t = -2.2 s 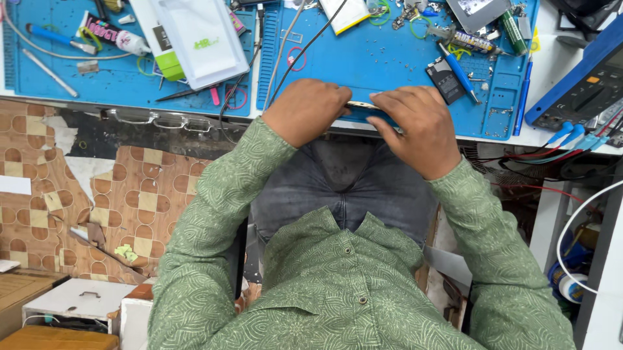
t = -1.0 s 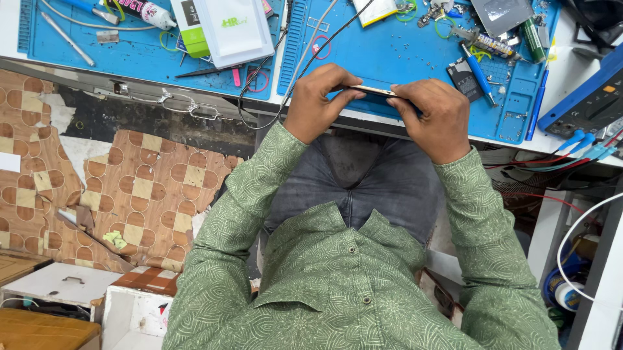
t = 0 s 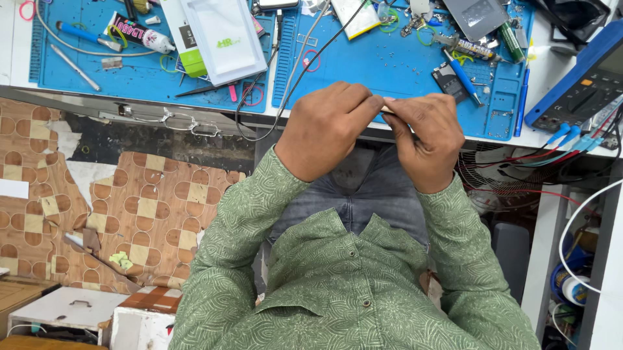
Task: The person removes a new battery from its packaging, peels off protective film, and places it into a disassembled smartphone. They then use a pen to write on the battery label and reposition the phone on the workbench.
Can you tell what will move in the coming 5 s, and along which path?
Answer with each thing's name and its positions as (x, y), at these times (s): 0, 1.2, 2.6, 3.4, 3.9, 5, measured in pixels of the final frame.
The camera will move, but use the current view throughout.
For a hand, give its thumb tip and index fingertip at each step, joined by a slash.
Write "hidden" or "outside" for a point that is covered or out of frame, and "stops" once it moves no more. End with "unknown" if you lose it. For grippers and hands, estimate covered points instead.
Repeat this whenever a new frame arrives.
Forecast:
opened smartphone: (386, 110) (384, 106) (379, 117) (373, 122) stops
dark blue glue tube: (474, 48) (474, 48) (474, 48) (474, 48) (474, 48) (496, 59)
left hand: (366, 114)/(376, 100) (362, 108)/(363, 97) (355, 127)/(367, 111) (361, 133)/(367, 115) (362, 131)/(366, 115) (359, 137)/(368, 122)
right hand: (384, 111)/(388, 98) (407, 105)/(413, 94) (393, 128)/(402, 121) (388, 139)/(398, 129) (409, 125)/(420, 115) (500, 79)/(501, 57)

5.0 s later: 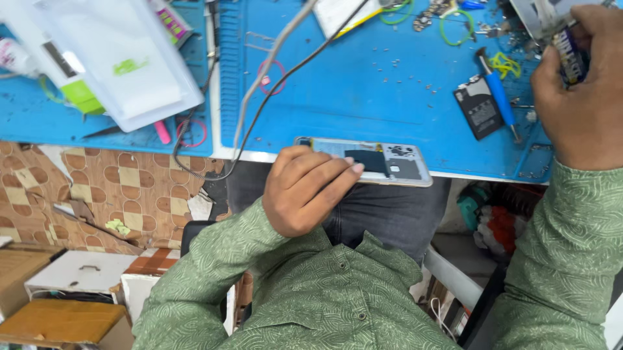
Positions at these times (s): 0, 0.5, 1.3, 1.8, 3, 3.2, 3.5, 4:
dark blue glue tube: (569, 53) (575, 30) (563, 43) (563, 43) hidden hidden hidden hidden
light blue screwdriver: (499, 97) (499, 97) (556, 65) (605, 69) hidden hidden hidden hidden
left hand: (345, 178)/(357, 164) (339, 178)/(355, 168) (344, 178)/(355, 168) (338, 178)/(354, 169) (342, 178)/(354, 169) (344, 174)/(355, 166) (347, 168)/(357, 159) (355, 166)/(360, 152)
right hand: (563, 68)/(577, 37) (565, 81)/(593, 61) (565, 101)/(570, 93) (598, 71)/(610, 75) (530, 80)/(522, 62) (528, 87)/(510, 63) (509, 105)/(497, 82) (395, 177)/(401, 148)

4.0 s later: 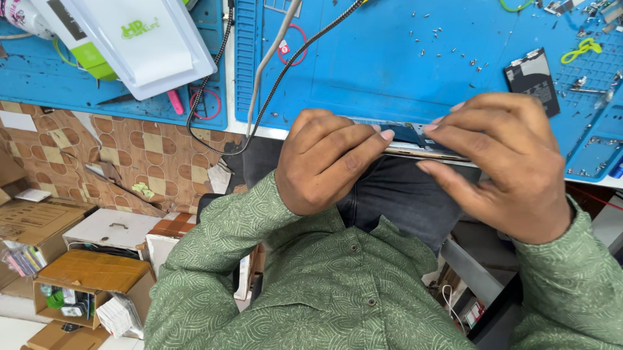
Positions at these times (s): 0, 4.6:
opened smartphone: (401, 140) (364, 109)
left hand: (380, 149)/(388, 134) outside
right hand: (424, 164)/(435, 132) (400, 144)/(393, 131)

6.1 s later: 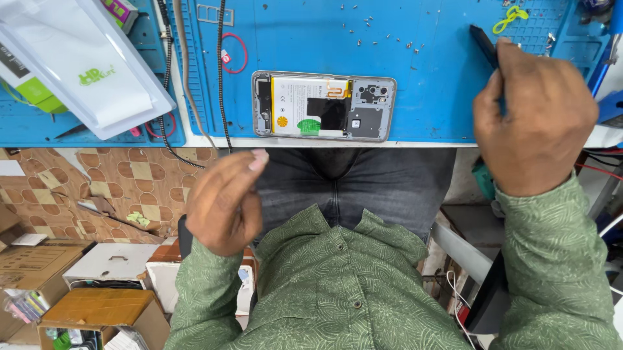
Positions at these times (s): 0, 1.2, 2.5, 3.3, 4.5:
small black battery: (486, 49) hidden (446, 91) stops
tiny silver metal strip: hidden hidden hidden outside (476, 44)
left hand: (242, 183)/(255, 159) (322, 207)/(316, 172) (321, 197)/(321, 176) (326, 203)/(329, 188) (329, 207)/(335, 189)

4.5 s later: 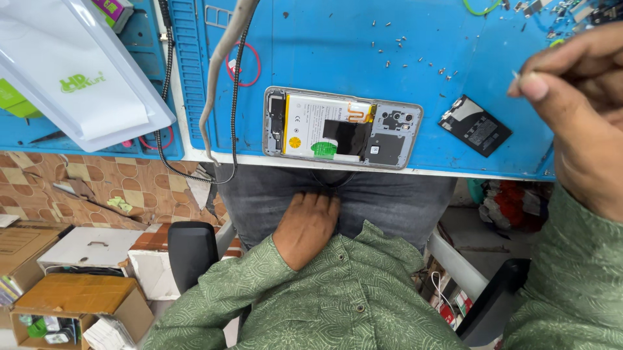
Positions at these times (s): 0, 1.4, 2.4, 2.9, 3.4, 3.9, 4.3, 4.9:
opened smartphone: (343, 128) (350, 119) (346, 111) (350, 111) (344, 120) (333, 125) stops
small black battery: (475, 125) (475, 125) (475, 125) (475, 125) (475, 125) (471, 125) (483, 123) (492, 124)
tiny silver metal strip: (516, 77) (386, 153) (413, 143) (458, 100) (503, 56) stops
left hand: (330, 217)/(337, 198) (312, 159)/(304, 113) (305, 153)/(296, 107) (321, 150)/(311, 100) (318, 156)/(312, 110) (313, 155)/(308, 119) (310, 153)/(306, 120) unknown
right hand: (532, 81)/(545, 76) (416, 166)/(433, 153) (452, 157)/(453, 148) (563, 77)/(577, 46) (537, 95)/(542, 70) (451, 147)/(506, 112) (467, 143)/(521, 117) (481, 145)/(533, 122)

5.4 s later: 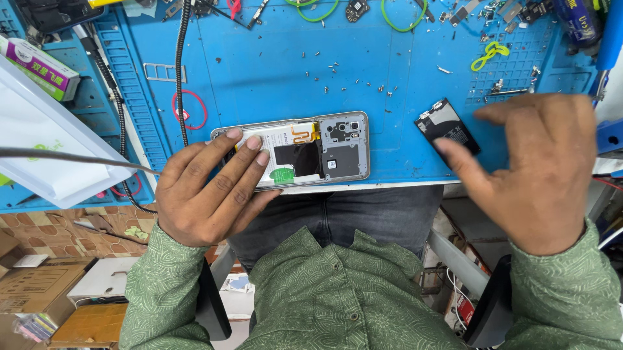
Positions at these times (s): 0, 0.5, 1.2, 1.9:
left hand: (274, 182)/(264, 154) (273, 180)/(263, 152) (273, 178)/(262, 152) (304, 245)/(295, 229)
right hand: (453, 142)/(495, 118) (586, 78)/(589, 26) (568, 141)/(561, 123) (380, 222)/(387, 196)

